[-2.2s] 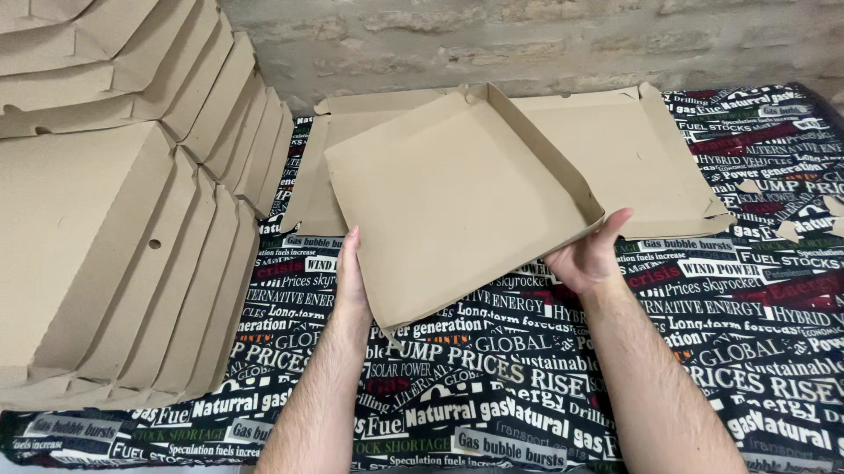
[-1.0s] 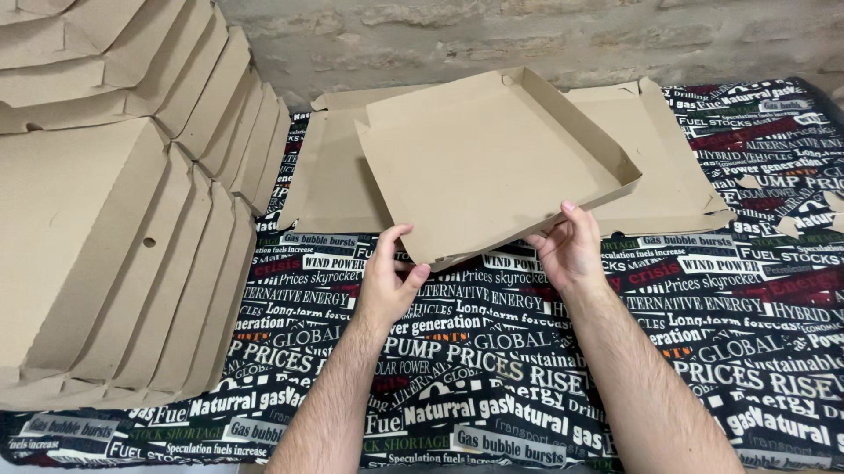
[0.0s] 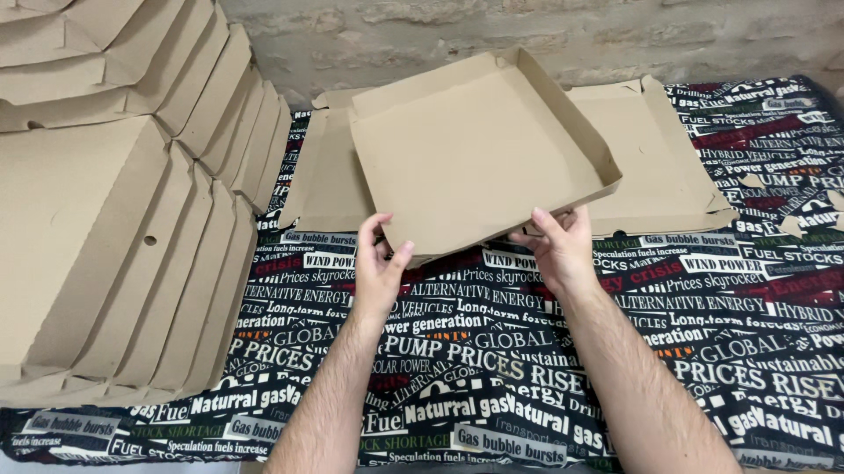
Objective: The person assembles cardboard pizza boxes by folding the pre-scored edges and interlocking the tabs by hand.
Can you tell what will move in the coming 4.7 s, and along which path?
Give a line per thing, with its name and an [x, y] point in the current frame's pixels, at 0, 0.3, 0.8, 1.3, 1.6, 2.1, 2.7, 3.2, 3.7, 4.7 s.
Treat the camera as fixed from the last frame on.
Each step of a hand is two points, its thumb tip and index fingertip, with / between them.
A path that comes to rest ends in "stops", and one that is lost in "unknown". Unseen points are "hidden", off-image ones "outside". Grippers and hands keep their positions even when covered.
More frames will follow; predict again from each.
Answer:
cardboard pizza box base: [480, 155] [450, 170] [386, 188] [378, 203] [380, 203] [375, 206] [384, 208] stops
cardboard pizza box lid: [646, 155] [646, 155] [646, 155] [598, 161] [603, 160] [608, 154] [655, 220] [684, 223] [690, 218] [678, 219]
left hand: [409, 245]/[389, 217] [384, 234]/[367, 212] [285, 236]/[275, 212] [424, 273]/[413, 249] [413, 272]/[416, 267] [415, 270]/[414, 258] [502, 253]/[498, 246] [516, 243]/[521, 237] [531, 263]/[524, 231] [404, 244]/[387, 238]
right hand: [534, 207]/[556, 184] [566, 196]/[581, 187] [492, 233]/[492, 221] [552, 235]/[560, 216] [554, 238]/[557, 226] [570, 198]/[572, 195] [565, 238]/[564, 226] [557, 239]/[555, 231] [559, 239]/[558, 235] [598, 235]/[597, 240]

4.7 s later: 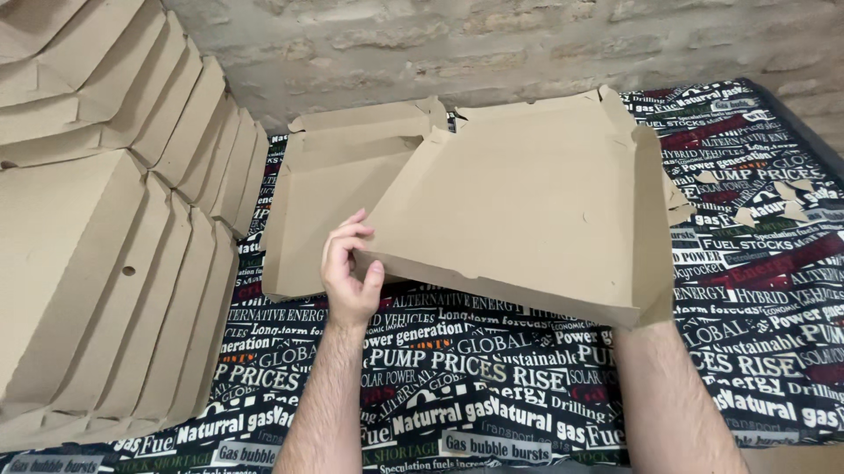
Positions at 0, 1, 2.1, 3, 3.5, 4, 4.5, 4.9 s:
cardboard pizza box lid: [525, 208] [481, 192] [486, 250] [537, 183] [538, 179] [531, 169] [520, 169] [500, 178]
left hand: [382, 256]/[366, 252] [383, 232]/[373, 219] [334, 223]/[372, 222] [498, 300]/[492, 295] [491, 292]/[487, 292] [493, 291]/[489, 294] [437, 256]/[435, 247] [402, 249]/[406, 243]
right hand: [567, 236]/[566, 241] [545, 250]/[550, 208] [598, 213]/[593, 217] [600, 209]/[596, 210] [594, 213]/[593, 208] [583, 222]/[584, 215] [596, 215]/[585, 207] [634, 243]/[567, 195]

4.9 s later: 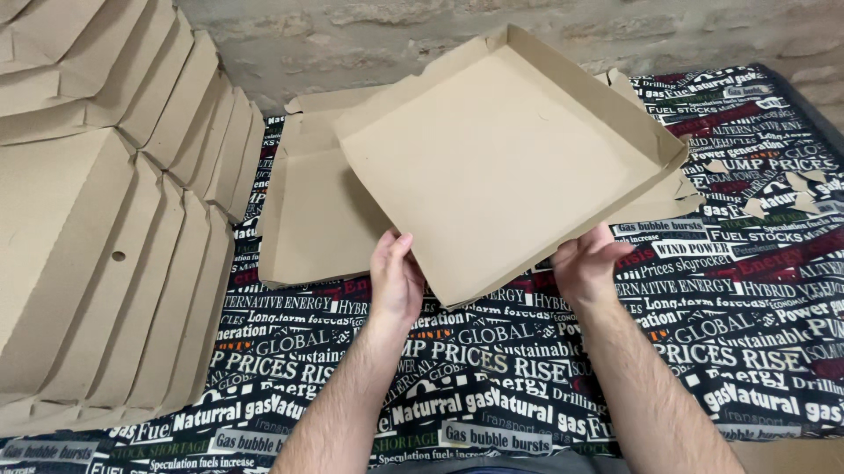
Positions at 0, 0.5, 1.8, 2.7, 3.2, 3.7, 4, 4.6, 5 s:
cardboard pizza box base: [319, 213] [319, 213] [319, 213] [319, 213] [319, 213] [319, 213] [319, 213] [311, 215] [300, 213]
cardboard pizza box lid: [504, 165] [505, 212] [539, 160] [539, 152] [514, 162] [504, 198] [545, 172] [549, 70] [449, 73]
left hand: [401, 237]/[405, 230] [379, 229]/[390, 216] [500, 290]/[487, 285] [435, 248]/[428, 233] [394, 238]/[394, 215] [374, 237]/[376, 222] [291, 253]/[283, 242] [308, 286]/[283, 270] [310, 288]/[285, 273]
right hand: [640, 234]/[572, 183] [694, 197]/[628, 163] [596, 216]/[592, 200] [577, 228]/[582, 199] [699, 200]/[631, 150] [622, 206]/[619, 211] [654, 189]/[639, 193] [598, 83]/[604, 94] [478, 95]/[488, 73]

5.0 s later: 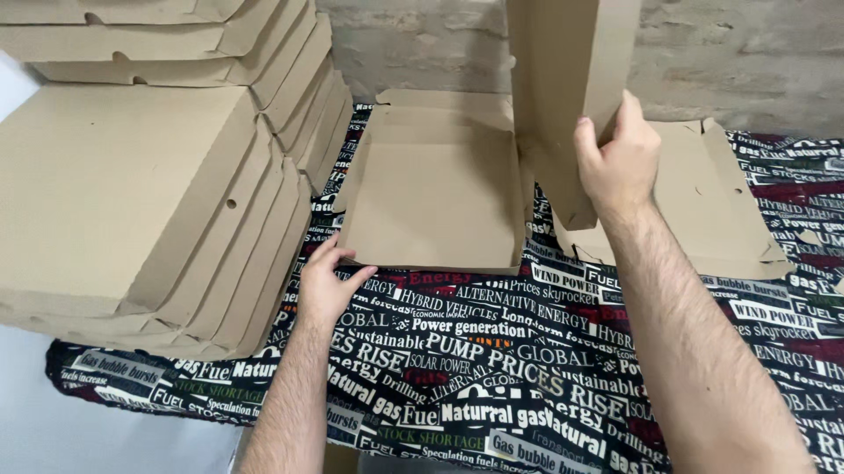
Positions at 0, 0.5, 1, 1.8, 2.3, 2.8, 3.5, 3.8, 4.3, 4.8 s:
cardboard pizza box base: [430, 198] [419, 208] [414, 217] [370, 257] hidden hidden hidden hidden hidden hidden
cardboard pizza box lid: [567, 92] [430, 122] [408, 137] [431, 180] [434, 193] stops
left hand: [372, 271]/[351, 253] [374, 272]/[353, 258] [374, 273]/[354, 260] [370, 267]/[317, 224] [371, 272]/[331, 227] [375, 272]/[347, 231] stops
right hand: [591, 119]/[607, 99] [448, 156]/[462, 132] [431, 165]/[445, 151] [425, 239]/[424, 220] [431, 260]/[420, 238] [462, 276]/[444, 224] [522, 268]/[522, 256] [526, 262]/[530, 252] [534, 221]/[524, 244] [516, 241]/[518, 254]

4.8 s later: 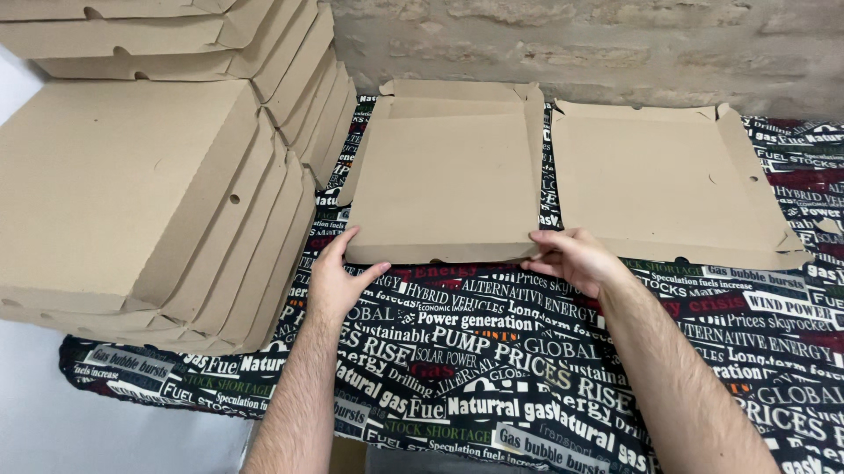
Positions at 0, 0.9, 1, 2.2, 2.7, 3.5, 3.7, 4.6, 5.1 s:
cardboard pizza box lid: [444, 187] [443, 188] [443, 188] [438, 190] [427, 195] [124, 186] [8, 217] [87, 177] [87, 177]
cardboard pizza box base: [456, 99] [456, 99] [456, 99] [456, 99] [456, 99] [456, 99] [456, 99] [456, 99] [386, 152]
left hand: [387, 266]/[354, 227] [382, 265]/[347, 231] [379, 262]/[346, 232] [351, 235]/[333, 229] [393, 249]/[380, 249] outside outside [85, 306]/[92, 354] [422, 240]/[420, 222]
right hand: [526, 235]/[528, 248] [524, 242]/[529, 249] [523, 243]/[529, 249] [520, 237]/[522, 236] [498, 271]/[490, 259] [513, 276]/[498, 273] [512, 273]/[498, 272] [497, 281]/[484, 279] [444, 294]/[442, 287]

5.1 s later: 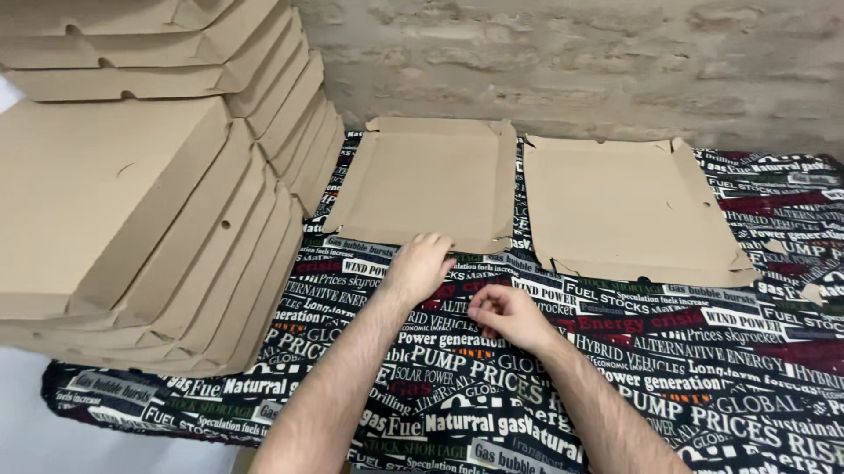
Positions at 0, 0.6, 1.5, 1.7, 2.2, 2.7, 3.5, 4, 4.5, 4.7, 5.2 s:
cardboard pizza box base: [425, 182] [453, 179] [471, 201] [493, 205] [525, 259] [589, 228] [599, 231] [597, 234] [559, 211] [560, 228] [558, 240]
left hand: [453, 263]/[452, 246] [469, 225]/[470, 226] [493, 234]/[491, 234] [506, 254]/[504, 249] [498, 341]/[483, 311] [504, 297]/[498, 264] [506, 289]/[504, 283] [505, 284]/[502, 274] [451, 248]/[446, 245] [440, 252]/[440, 245] [406, 237]/[424, 234]
right hand: [470, 315]/[469, 308] [490, 318]/[487, 314] [550, 287]/[552, 293] [570, 271]/[560, 287] [606, 268]/[590, 267] [645, 271]/[632, 262] [636, 276]/[624, 265] [626, 274]/[623, 267] [725, 294]/[642, 216] [720, 261]/[662, 251] [678, 268]/[662, 272]

